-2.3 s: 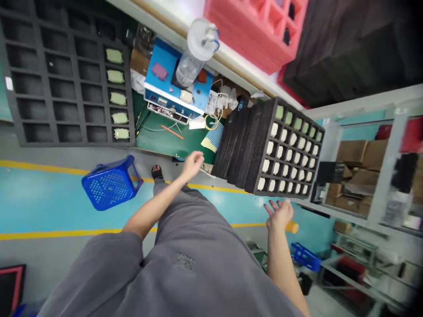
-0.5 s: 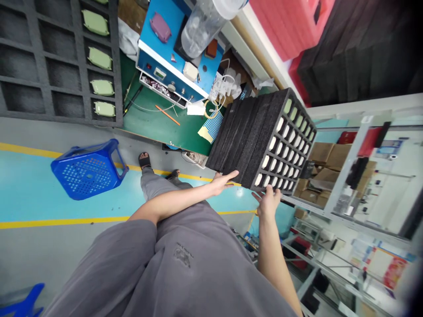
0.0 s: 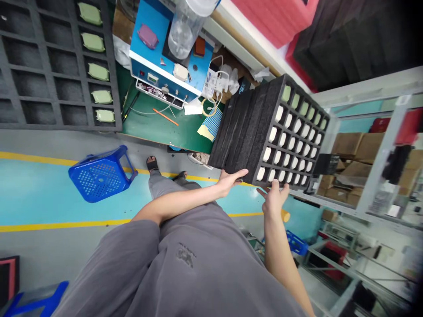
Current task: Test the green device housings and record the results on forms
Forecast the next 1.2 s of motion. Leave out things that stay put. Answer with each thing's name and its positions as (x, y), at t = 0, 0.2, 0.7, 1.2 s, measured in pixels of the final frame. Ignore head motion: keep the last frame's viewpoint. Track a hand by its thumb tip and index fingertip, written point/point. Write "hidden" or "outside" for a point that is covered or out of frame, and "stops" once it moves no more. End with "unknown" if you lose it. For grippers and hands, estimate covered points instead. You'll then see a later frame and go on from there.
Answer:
right hand: (274, 179)/(280, 180) (274, 180)/(280, 181) (281, 185)/(286, 187) unknown

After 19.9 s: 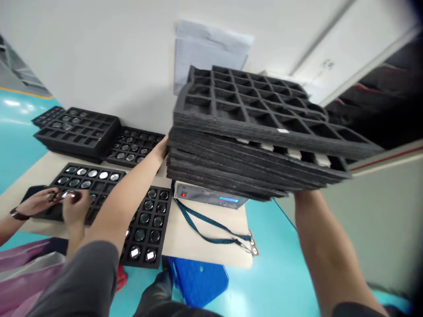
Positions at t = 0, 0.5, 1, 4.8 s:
stack of black foam trays: hidden (253, 133) (291, 129) (291, 129)
blue and black bungee strap: (206, 236) (206, 236) (204, 229) outside
blue and black bungee strap: (211, 221) (211, 221) (207, 224) (223, 63)

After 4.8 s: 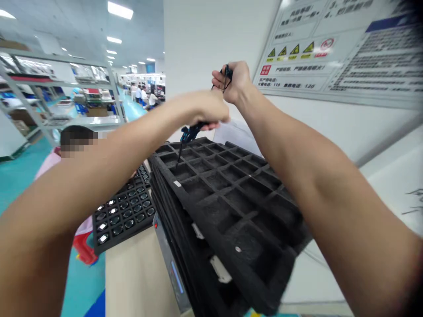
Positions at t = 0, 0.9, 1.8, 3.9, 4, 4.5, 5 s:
blue and black bungee strap: (223, 81) (201, 113) hidden (259, 178) stops
blue and black bungee strap: (188, 135) (213, 170) (234, 172) (233, 166) (237, 171) (313, 290) (266, 205)
left hand: (234, 115)/(230, 116) (267, 239)/(239, 205) (244, 211)/(236, 184) (357, 287)/(307, 222) outside/(301, 294) (283, 308)/(264, 270) outside/(267, 276)
right hand: (228, 65)/(225, 65) (217, 71)/(215, 74) unknown

